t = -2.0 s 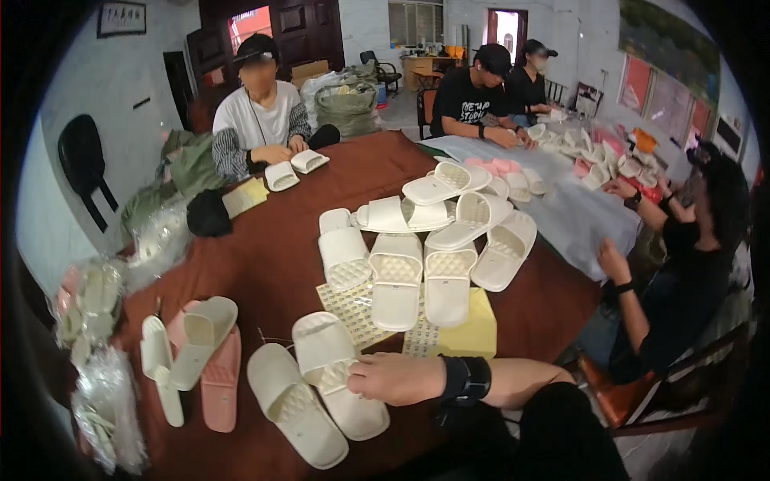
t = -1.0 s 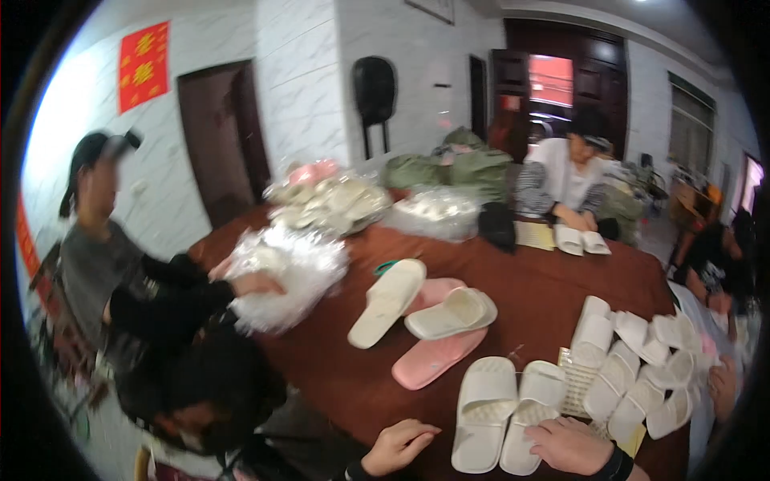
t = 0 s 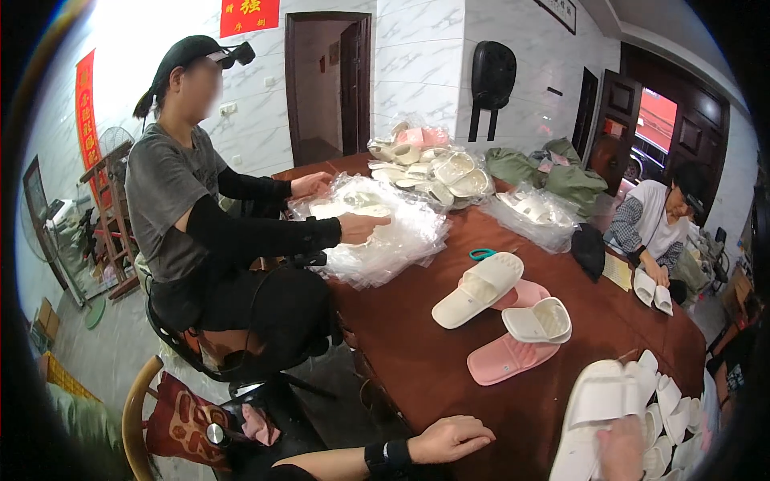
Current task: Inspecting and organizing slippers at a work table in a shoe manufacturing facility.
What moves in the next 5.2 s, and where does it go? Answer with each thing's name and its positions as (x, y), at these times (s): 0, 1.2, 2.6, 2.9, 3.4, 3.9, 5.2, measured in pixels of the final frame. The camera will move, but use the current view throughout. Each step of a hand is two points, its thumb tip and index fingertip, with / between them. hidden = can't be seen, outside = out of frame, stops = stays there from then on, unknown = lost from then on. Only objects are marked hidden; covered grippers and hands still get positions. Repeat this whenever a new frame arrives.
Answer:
white slipper: (592, 421) (682, 428) stops
white slipper: (635, 394) (685, 455) stops
white slipper: (478, 289) (484, 283) (581, 426) (544, 444) (539, 447) (545, 450) (554, 450)
white slipper: (537, 321) (537, 321) (535, 409) (521, 415) (521, 419) (514, 422) (518, 425)
left hand: (486, 441)/(491, 437) (496, 306)/(486, 317) (509, 449)/(521, 438) (496, 463)/(510, 446) (468, 419)/(477, 407) (468, 445)/(481, 431) (477, 462)/(491, 451)
right hand: (596, 437)/(609, 434) (658, 446)/(691, 412) (582, 465)/(614, 430) (547, 448)/(559, 425) (548, 444)/(560, 414) (567, 440)/(571, 412) (542, 480)/(547, 472)

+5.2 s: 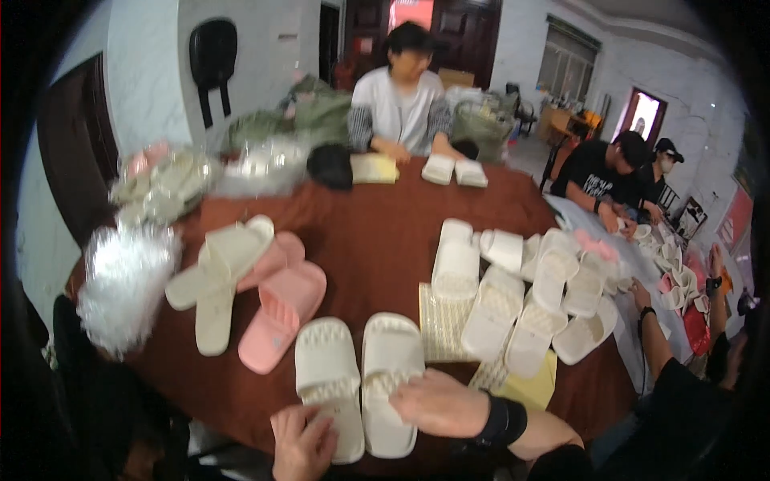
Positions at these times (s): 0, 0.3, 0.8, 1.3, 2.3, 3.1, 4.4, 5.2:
left hand: (330, 436)/(328, 421) (355, 439)/(358, 426) (375, 447)/(380, 432) stops
right hand: (406, 418)/(405, 408) (403, 419)/(404, 412) (414, 425)/(414, 422) (410, 416)/(415, 409) stops

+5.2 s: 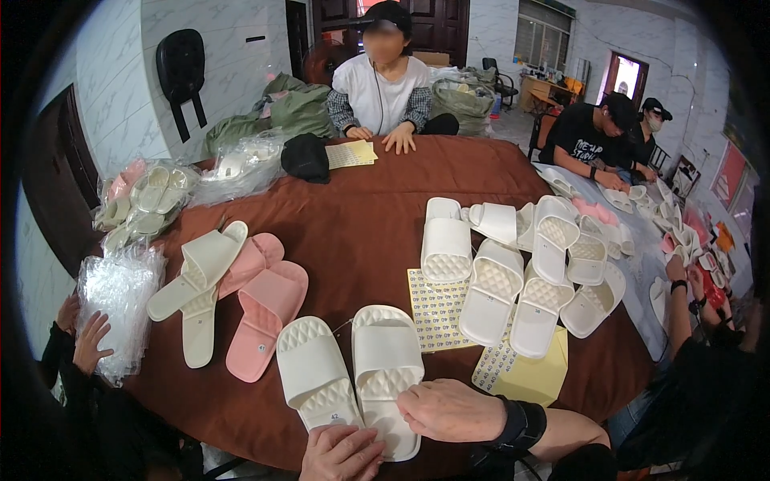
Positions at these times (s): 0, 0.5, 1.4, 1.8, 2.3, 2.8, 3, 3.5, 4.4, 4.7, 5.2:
white slipper: (387, 380) (391, 384) (390, 384) (384, 378) (393, 360) (400, 368) (393, 370) (393, 380) (397, 381) stops
left hand: (377, 457)/(380, 442) (377, 460)/(382, 445) (379, 462)/(383, 447) (377, 459)/(379, 442) (402, 447)/(401, 432) (396, 451)/(400, 433) (385, 453)/(392, 434) (380, 457)/(384, 443) stops
right hand: (409, 414)/(417, 407) (408, 422)/(417, 413) (414, 421)/(419, 415) (408, 417)/(414, 411) (424, 402)/(428, 396) (424, 412)/(428, 405) (415, 416)/(420, 406) (414, 423)/(418, 413) (409, 426)/(418, 415) (414, 423)/(418, 414) (419, 428)/(421, 418)

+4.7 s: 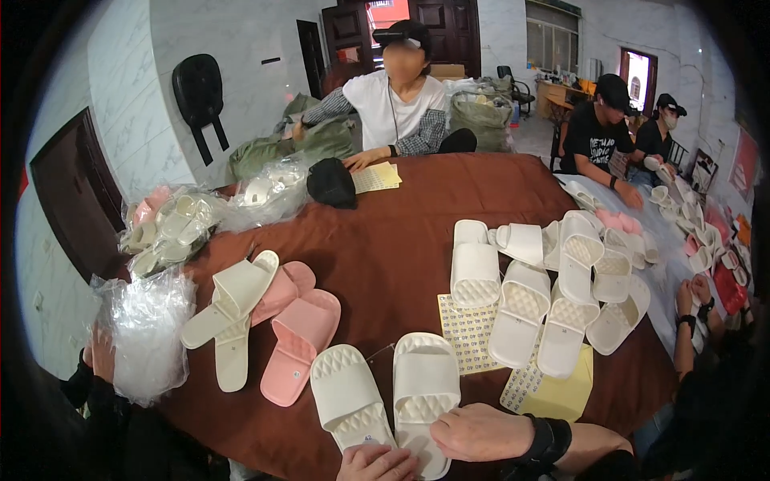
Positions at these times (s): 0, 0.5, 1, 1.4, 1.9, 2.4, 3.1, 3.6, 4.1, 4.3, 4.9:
right hand: (443, 442)/(447, 434) (447, 447)/(450, 438) (446, 446)/(448, 438) (443, 464)/(448, 453) (452, 432)/(457, 425) (448, 429)/(454, 424) (444, 428)/(453, 421) stops

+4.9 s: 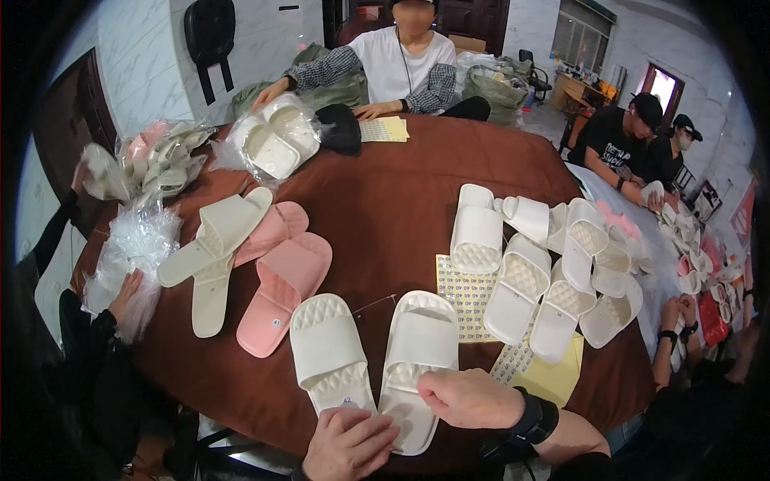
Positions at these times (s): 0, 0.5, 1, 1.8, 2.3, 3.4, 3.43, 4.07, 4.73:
white slipper: (419, 370) (416, 364) (417, 367) (426, 361) (440, 344) (648, 183) (656, 188) (571, 275) (571, 275)
white slipper: (332, 364) (327, 356) (326, 357) (343, 359) (345, 365) (561, 216) (569, 211) (599, 323) (599, 323)
cream slipper: (212, 289) (212, 289) (212, 289) (212, 289) (212, 289) (212, 289) (212, 289) (208, 278) (205, 252)
cream slipper: (217, 234) (217, 234) (217, 234) (217, 234) (217, 234) (217, 234) (217, 234) (239, 237) (234, 235)
left hand: (388, 446)/(394, 428) (381, 444)/(392, 425) (381, 445)/(392, 428) (386, 445)/(389, 431) (341, 402)/(338, 389) (283, 373)/(282, 365) (283, 374)/(282, 365) (232, 308)/(220, 294) (224, 260)/(230, 244)
right hand: (425, 396)/(430, 389) (429, 388)/(431, 383) (426, 396)/(431, 384) (435, 393)/(437, 387) (454, 344)/(443, 318) (681, 171)/(673, 140) (687, 171)/(680, 141) (575, 297)/(568, 267) (517, 380)/(514, 351)

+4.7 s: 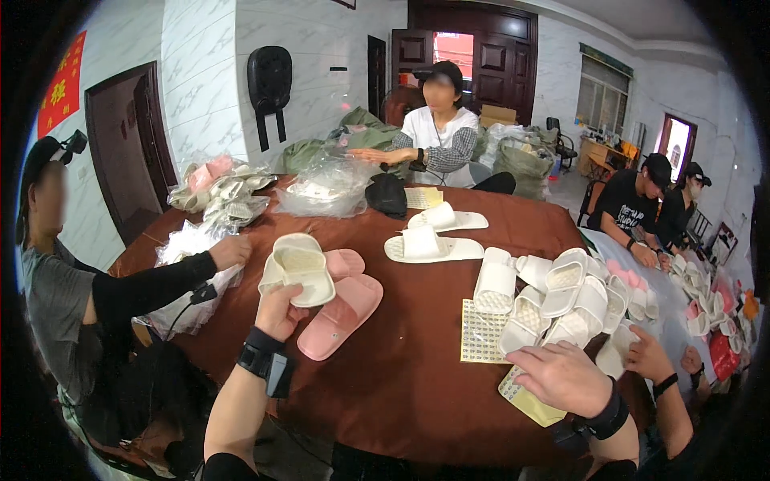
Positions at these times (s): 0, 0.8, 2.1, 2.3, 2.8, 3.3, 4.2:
cream slipper: (277, 277) (356, 283) (374, 343) (370, 361) (361, 389) (373, 390) (382, 388)
cream slipper: (304, 268) (388, 370) (449, 348) (448, 358) (444, 372) stops
left hand: (300, 284)/(304, 273) (331, 325)/(347, 299) (373, 359)/(375, 342) (365, 374)/(371, 351) (352, 405)/(343, 374) (353, 418)/(345, 384) (361, 407)/(357, 397)
right hand: (519, 382)/(516, 360) (513, 392)/(509, 367) (470, 383)/(459, 367) (473, 386)/(462, 369) (473, 401)/(461, 392) (428, 419)/(422, 411) (397, 408)/(392, 401)

